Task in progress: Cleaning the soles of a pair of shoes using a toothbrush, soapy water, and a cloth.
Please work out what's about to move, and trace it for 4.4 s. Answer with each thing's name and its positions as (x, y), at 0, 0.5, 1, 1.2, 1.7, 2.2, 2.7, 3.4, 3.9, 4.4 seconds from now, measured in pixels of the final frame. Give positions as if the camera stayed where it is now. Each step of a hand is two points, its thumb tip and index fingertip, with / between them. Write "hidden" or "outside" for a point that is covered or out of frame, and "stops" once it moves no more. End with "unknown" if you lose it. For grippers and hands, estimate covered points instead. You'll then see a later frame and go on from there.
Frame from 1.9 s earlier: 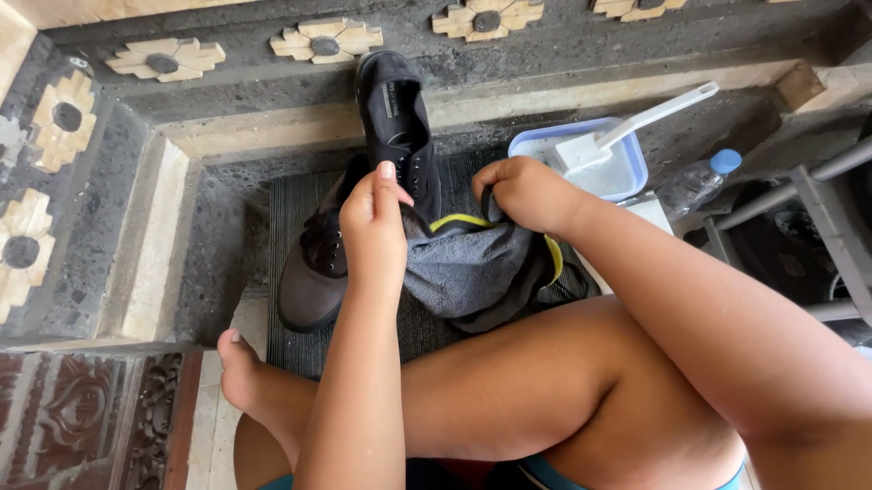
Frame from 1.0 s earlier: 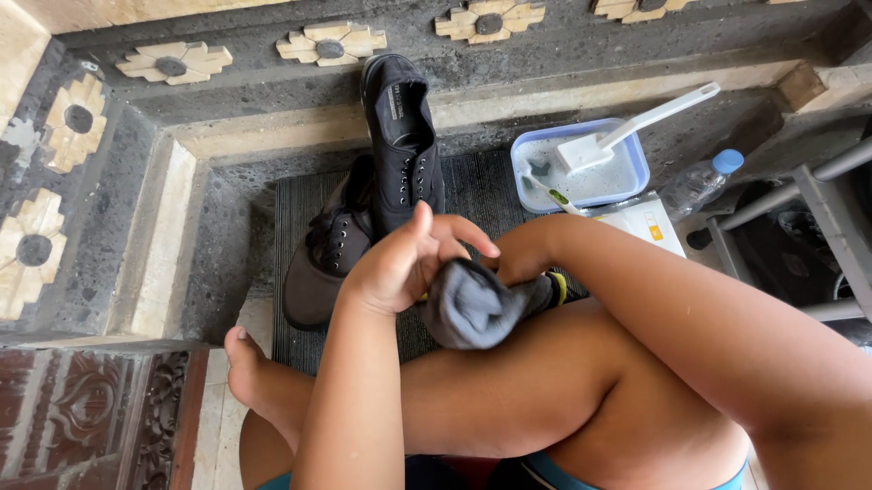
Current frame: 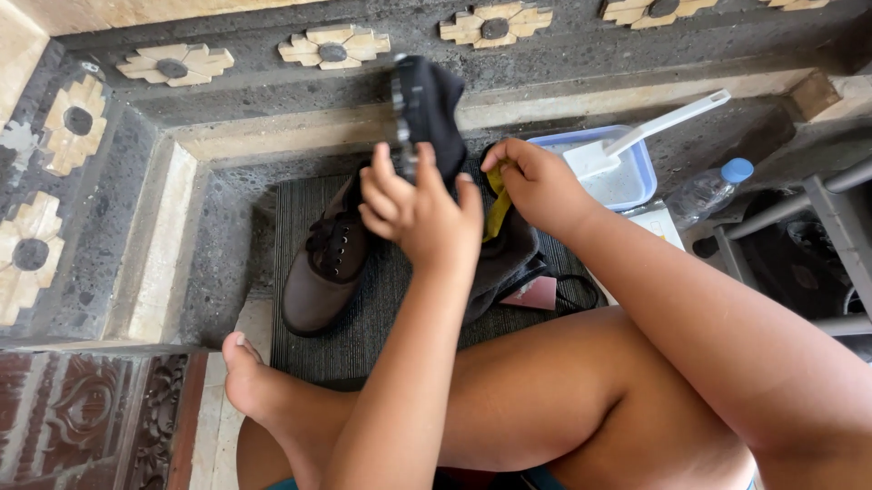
black canvas shoe: (428, 129) (448, 138) (451, 162) (452, 162) (447, 146) (444, 145) (437, 146) stops
grey and yellow cloth: (504, 245) (508, 252) (505, 267) (505, 268) (487, 245) (497, 229) (490, 225) (490, 250) (490, 253) (484, 234)
left hand: (461, 185)/(425, 150) (452, 199)/(450, 163) (424, 202)/(397, 184) (444, 205)/(419, 211) (427, 197)/(417, 186) (421, 195)/(413, 185) (412, 192)/(410, 182) (415, 188)/(403, 185) (411, 186)/(401, 182) (407, 191)/(412, 180)
right hand: (510, 167)/(491, 166) (476, 176)/(493, 167) (478, 193)/(503, 165) (485, 191)/(505, 162) (495, 165)/(531, 135) (526, 127)/(537, 102) (484, 120)/(488, 57) (502, 181)/(474, 136) (508, 203)/(473, 171) (483, 140)/(457, 143)

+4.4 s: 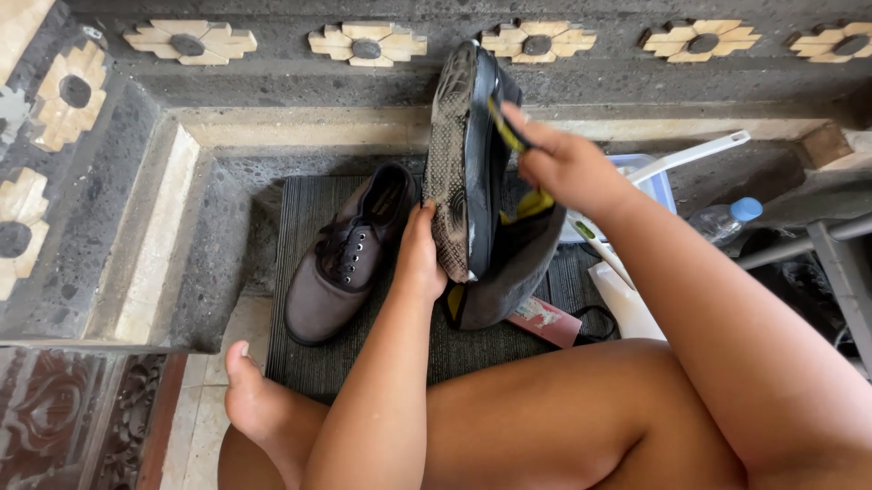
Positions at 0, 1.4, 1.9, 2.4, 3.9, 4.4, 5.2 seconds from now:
black canvas shoe: (466, 161) (473, 159) (485, 153) (487, 153) (498, 160) (503, 153) (474, 145)
grey and yellow cloth: (515, 255) (498, 291) (524, 248) (542, 227) (511, 260) (499, 291) (530, 235)
left hand: (432, 201)/(433, 188) (438, 186)/(421, 192) (452, 201)/(427, 175) (460, 204)/(439, 182) (463, 223)/(433, 214) (454, 224)/(431, 214) (416, 193)/(432, 195)
right hand: (524, 158)/(495, 158) (514, 306)/(476, 316) (553, 157)/(553, 102) (545, 119)/(509, 87) (497, 191)/(467, 158) (463, 217)/(436, 196) (565, 153)/(552, 80)

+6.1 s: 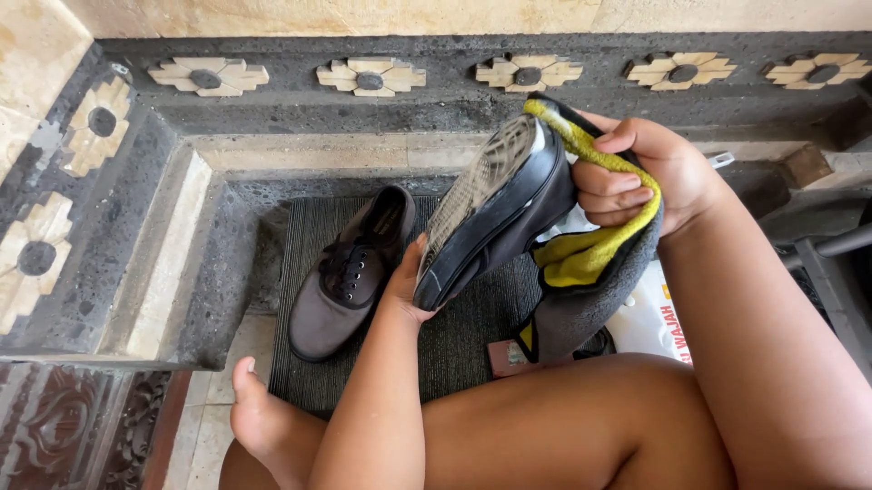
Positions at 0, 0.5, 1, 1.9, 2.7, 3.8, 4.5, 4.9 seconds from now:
black canvas shoe: (496, 207) (496, 214) (492, 197) (470, 167) (484, 197) (485, 190) (454, 193) (466, 194)
grey and yellow cloth: (595, 259) (595, 259) (567, 286) (556, 269) (555, 292) (560, 345) (575, 291) (553, 296)
left hand: (421, 239)/(453, 237) (424, 240)/(455, 233) (422, 231)/(448, 244) (429, 226)/(481, 211) (472, 240)/(464, 183) (430, 232)/(466, 194) (400, 225)/(455, 191) (431, 230)/(431, 204)
right hand: (605, 153)/(541, 123) (599, 174)/(551, 116) (574, 221)/(521, 206) (559, 204)/(523, 162) (537, 213)/(496, 174) (502, 308)/(470, 301) (560, 229)/(529, 225) (526, 222)/(499, 173)

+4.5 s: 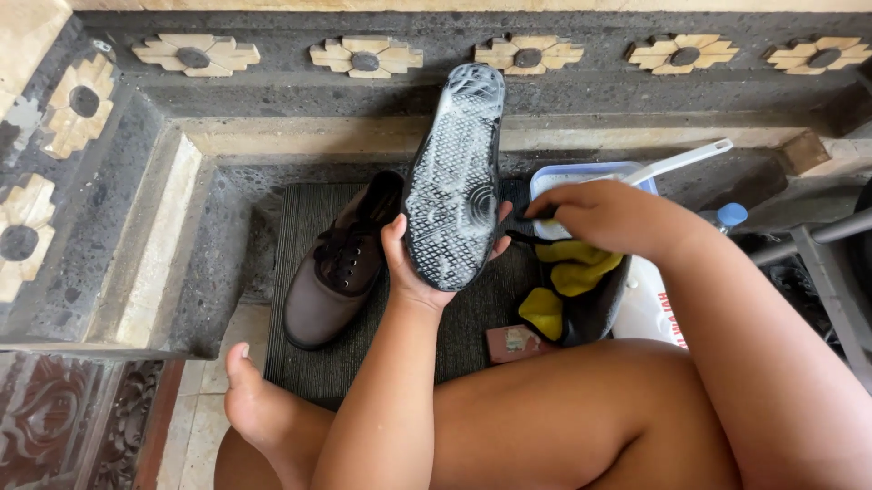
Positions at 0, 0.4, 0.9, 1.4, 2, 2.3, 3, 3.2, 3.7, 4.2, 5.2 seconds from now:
grey and yellow cloth: (578, 276) (554, 282) (550, 280) (537, 267) (531, 247) (527, 272) (531, 248) (531, 247) (531, 233) (531, 225) (522, 247)
left hand: (399, 209)/(456, 176) (431, 216)/(429, 189) (423, 221)/(418, 197) (426, 218)/(425, 192) stops
right hand: (564, 213)/(531, 210) (528, 207)/(501, 157) (477, 160)/(458, 114) (487, 162)/(458, 118) (501, 132)/(488, 86) (492, 186)/(459, 147) (496, 134)/(466, 90) (522, 146)/(499, 102) (520, 129)/(502, 83) (545, 132)/(504, 76) (522, 157)/(496, 100)

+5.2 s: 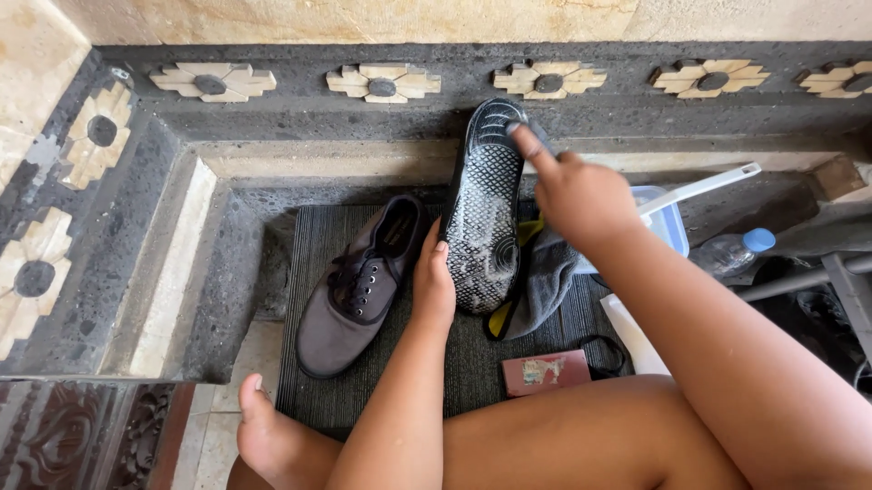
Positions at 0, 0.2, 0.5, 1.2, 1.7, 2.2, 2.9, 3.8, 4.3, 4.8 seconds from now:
grey and yellow cloth: (541, 276) (535, 299) (540, 277) (538, 284) (541, 276) (540, 277) (529, 305) (545, 287) (545, 292) (538, 313)
right hand: (541, 183)/(516, 126) (515, 214)/(479, 168) (529, 194)/(512, 137) (542, 224)/(507, 176) (514, 174)/(482, 130) (551, 188)/(522, 138) (518, 266)/(471, 243) (533, 198)/(495, 154) (510, 193)/(470, 155) (491, 231)/(449, 202)

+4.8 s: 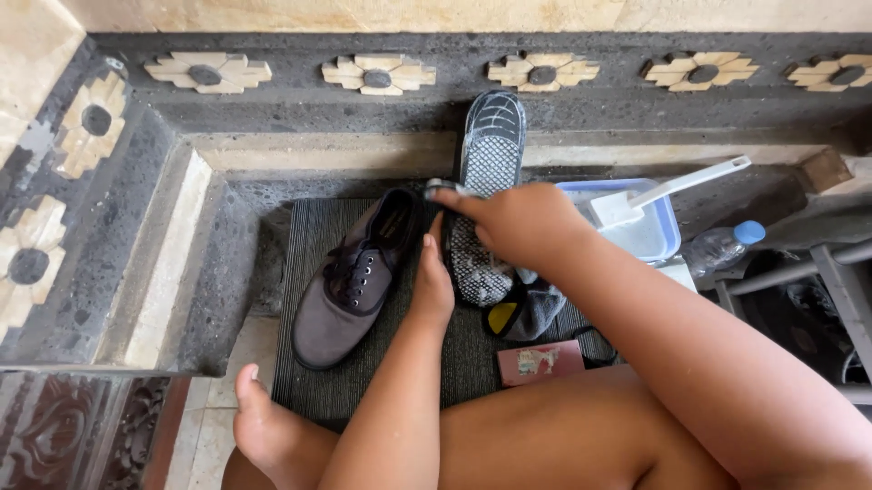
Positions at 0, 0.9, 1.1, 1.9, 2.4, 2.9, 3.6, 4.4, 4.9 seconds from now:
grey and yellow cloth: (531, 305) (524, 217) (524, 228) (543, 251) (528, 291) (532, 304) (537, 292) (527, 328) (525, 320)
left hand: (431, 235)/(448, 210) (467, 251)/(453, 201) (467, 252)/(451, 202) (457, 253)/(436, 210) (453, 249)/(436, 218) (452, 248)/(441, 219) (438, 236)/(441, 212) stops
right hand: (485, 223)/(443, 195) (487, 122)/(459, 112) (479, 148)/(454, 135) (573, 175)/(535, 110) (539, 218)/(488, 200) (528, 262)/(480, 256) (530, 237)/(490, 206) (506, 301)/(474, 304) (505, 281)/(465, 265)

